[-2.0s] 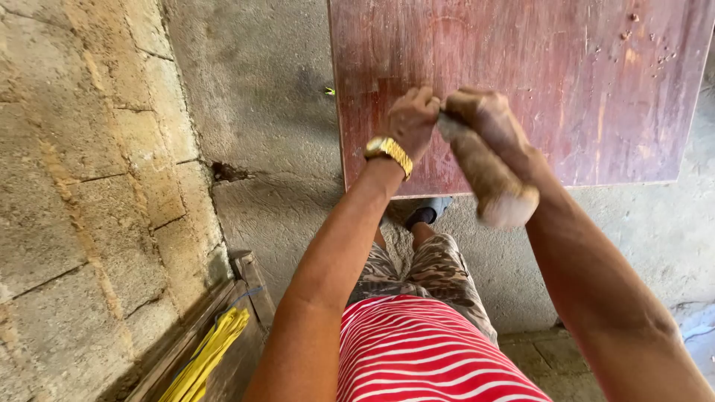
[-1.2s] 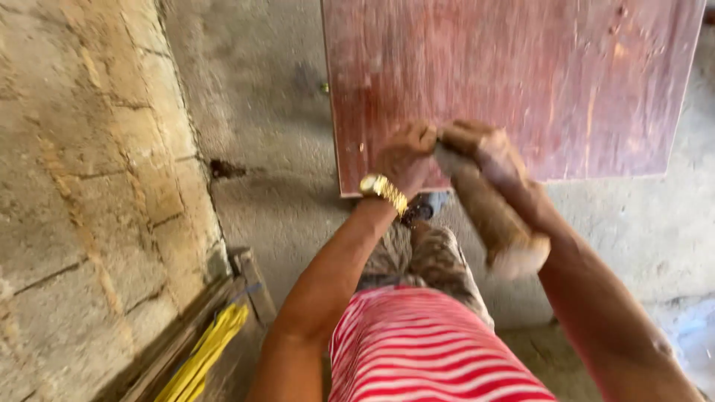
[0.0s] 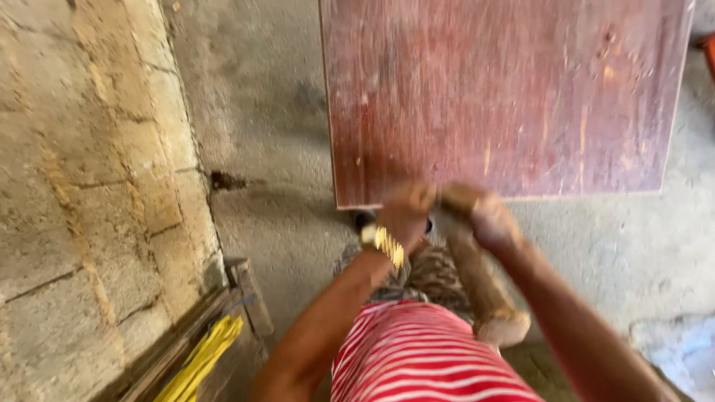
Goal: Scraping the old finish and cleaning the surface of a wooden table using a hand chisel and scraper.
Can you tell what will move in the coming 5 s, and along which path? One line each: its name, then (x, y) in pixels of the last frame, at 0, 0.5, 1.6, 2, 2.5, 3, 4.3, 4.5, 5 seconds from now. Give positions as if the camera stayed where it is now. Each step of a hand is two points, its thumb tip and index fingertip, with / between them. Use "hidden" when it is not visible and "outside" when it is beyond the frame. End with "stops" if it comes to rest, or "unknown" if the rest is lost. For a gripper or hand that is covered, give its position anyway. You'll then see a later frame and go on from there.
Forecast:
wooden-handled scraper blade: (471, 264) (480, 172) (496, 157) (488, 215) (477, 281) (570, 364) (493, 200) (480, 201) (489, 239)
left hand: (427, 192)/(431, 188) (441, 119)/(437, 120) (454, 114)/(452, 114) (446, 151)/(442, 154) (434, 223)/(435, 217) (446, 205)/(462, 170) (448, 137)/(452, 120) (450, 132)/(450, 124) (447, 169)/(447, 163)
right hand: (447, 210)/(434, 205) (453, 120)/(447, 124) (469, 123)/(463, 123) (464, 157)/(462, 164) (456, 245)/(445, 238) (524, 277)/(529, 272) (467, 160)/(460, 126) (473, 147)/(461, 127) (466, 189)/(455, 166)

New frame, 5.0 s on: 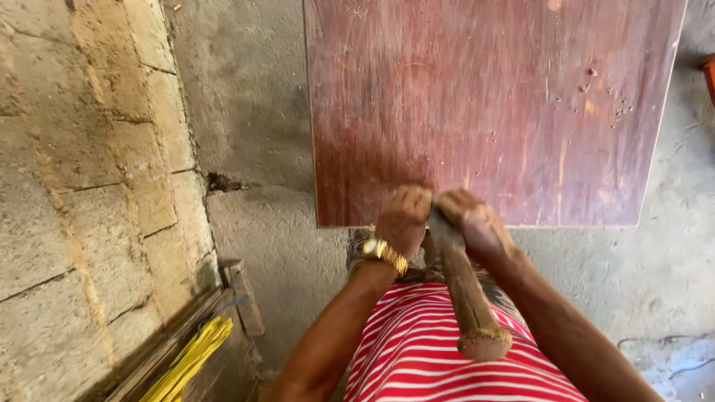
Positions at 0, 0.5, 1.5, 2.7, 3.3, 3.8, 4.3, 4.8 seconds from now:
wooden-handled scraper blade: (458, 271) (461, 253) (435, 263) (467, 230) (449, 209) (455, 210) (462, 274) (447, 206)
left hand: (423, 198)/(423, 192) (423, 180)/(423, 177) (407, 188)/(407, 186) (438, 170)/(436, 138) (483, 197)/(465, 189) (471, 192)/(457, 189) (462, 248)/(445, 249) (465, 185)/(451, 187)
right hand: (439, 221)/(428, 199) (446, 198)/(432, 186) (421, 205)/(414, 184) (447, 168)/(441, 145) (427, 161)/(404, 154) (416, 163)/(413, 161) (420, 225)/(416, 215) (403, 157)/(404, 156)

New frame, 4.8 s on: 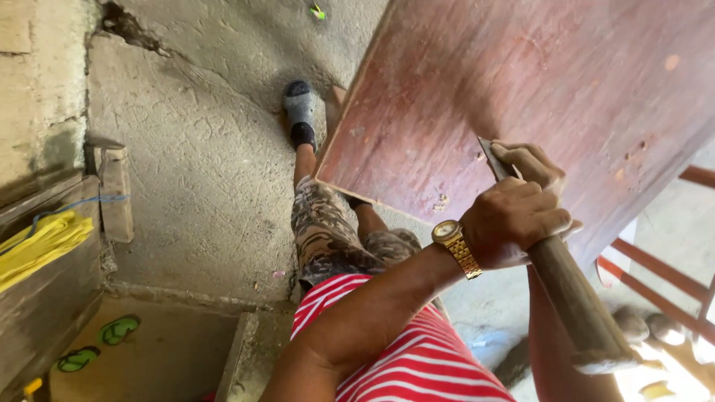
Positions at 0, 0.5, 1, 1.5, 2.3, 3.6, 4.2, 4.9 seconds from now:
wooden-handled scraper blade: (543, 246) (499, 318) (545, 244) (481, 306) (504, 287) (471, 315) (500, 286) (471, 343)
left hand: (577, 232)/(557, 226) (527, 298)/(501, 294) (580, 228)/(556, 223) (511, 290)/(494, 288) (538, 275)/(514, 268) (502, 302)/(475, 294) (531, 275)/(514, 261) (497, 308)/(472, 304)
right hand: (526, 165)/(500, 154) (454, 230)/(452, 216) (517, 158)/(494, 151) (455, 221)/(453, 203) (510, 226)/(484, 192) (483, 266)/(456, 238) (508, 245)/(468, 199) (450, 232)/(450, 217)

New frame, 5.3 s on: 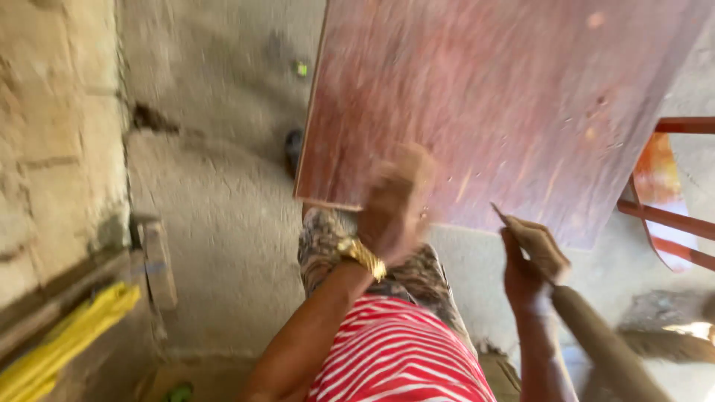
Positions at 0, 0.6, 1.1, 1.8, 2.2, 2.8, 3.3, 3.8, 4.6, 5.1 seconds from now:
wooden-handled scraper blade: (567, 301) (565, 340) (502, 262) (482, 307) (504, 246) (482, 319) (477, 278) (488, 269) (496, 275) (463, 308)
left hand: (433, 212)/(422, 164) (462, 281)/(469, 243) (528, 271)/(511, 246) (503, 285)/(482, 294) (527, 230)/(505, 227) (497, 297)/(474, 296) (497, 265)/(482, 258) (503, 262)/(496, 248) (503, 263)/(495, 251) (484, 295)/(467, 297)
right hand: (507, 227)/(509, 222) (518, 262)/(518, 252) (471, 198)/(462, 175) (447, 247)/(443, 233) (470, 188)/(464, 169) (454, 232)/(448, 218) (440, 218)/(439, 211) (450, 212)/(440, 197) (450, 217)/(451, 205) (416, 225)/(416, 212)

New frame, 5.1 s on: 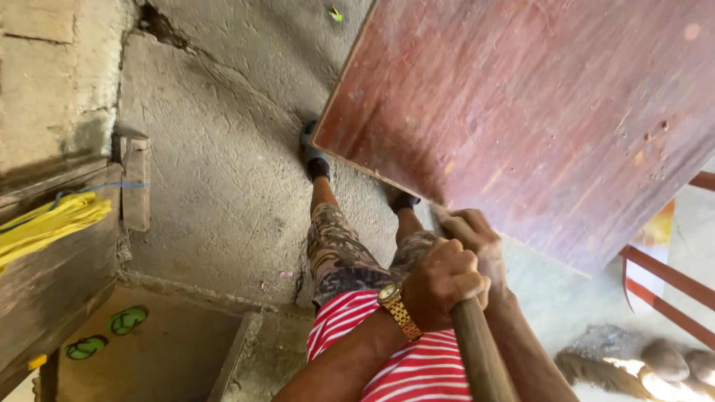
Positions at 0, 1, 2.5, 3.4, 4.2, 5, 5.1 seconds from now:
wooden-handled scraper blade: (467, 310) (512, 341) outside (571, 376) (573, 310) (533, 318) (528, 320)
left hand: (497, 303)/(478, 301) (513, 342)/(527, 322) (527, 252)/(551, 210) (456, 169)/(451, 132) (560, 259)/(559, 282) (523, 222)/(525, 215) (511, 233)/(514, 225)
right hand: (435, 210)/(438, 197) (453, 284)/(449, 270) (657, 353)/(675, 344) (569, 293)/(586, 272) (565, 242)/(574, 212) (541, 244)/(548, 216) (525, 255)/(533, 228)

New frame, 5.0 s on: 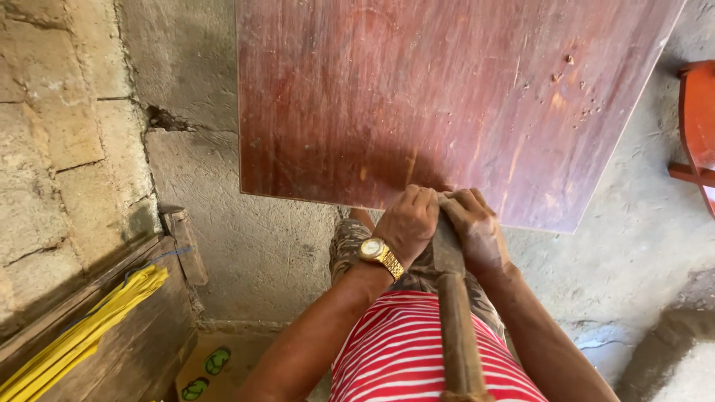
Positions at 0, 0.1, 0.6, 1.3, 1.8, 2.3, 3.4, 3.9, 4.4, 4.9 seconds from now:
wooden-handled scraper blade: (452, 293) (453, 295) (457, 272) (450, 303) (437, 292) (448, 256) (425, 297) (417, 287) (499, 277) (513, 288)
left hand: (430, 202)/(430, 195) (424, 215)/(425, 207) (423, 183)/(427, 166) (416, 212)/(416, 200) (408, 204)/(408, 200) (412, 173)/(411, 171) (396, 216)/(397, 213) (387, 207)/(392, 205) (483, 189)/(485, 181) (491, 201)/(486, 200)
right hand: (444, 219)/(435, 193) (439, 233)/(433, 207) (439, 202)/(434, 174) (439, 234)/(427, 205) (426, 224)/(418, 199) (431, 191)/(423, 175) (416, 233)/(407, 213) (409, 230)/(399, 205) (495, 208)/(497, 188) (505, 221)/(501, 205)

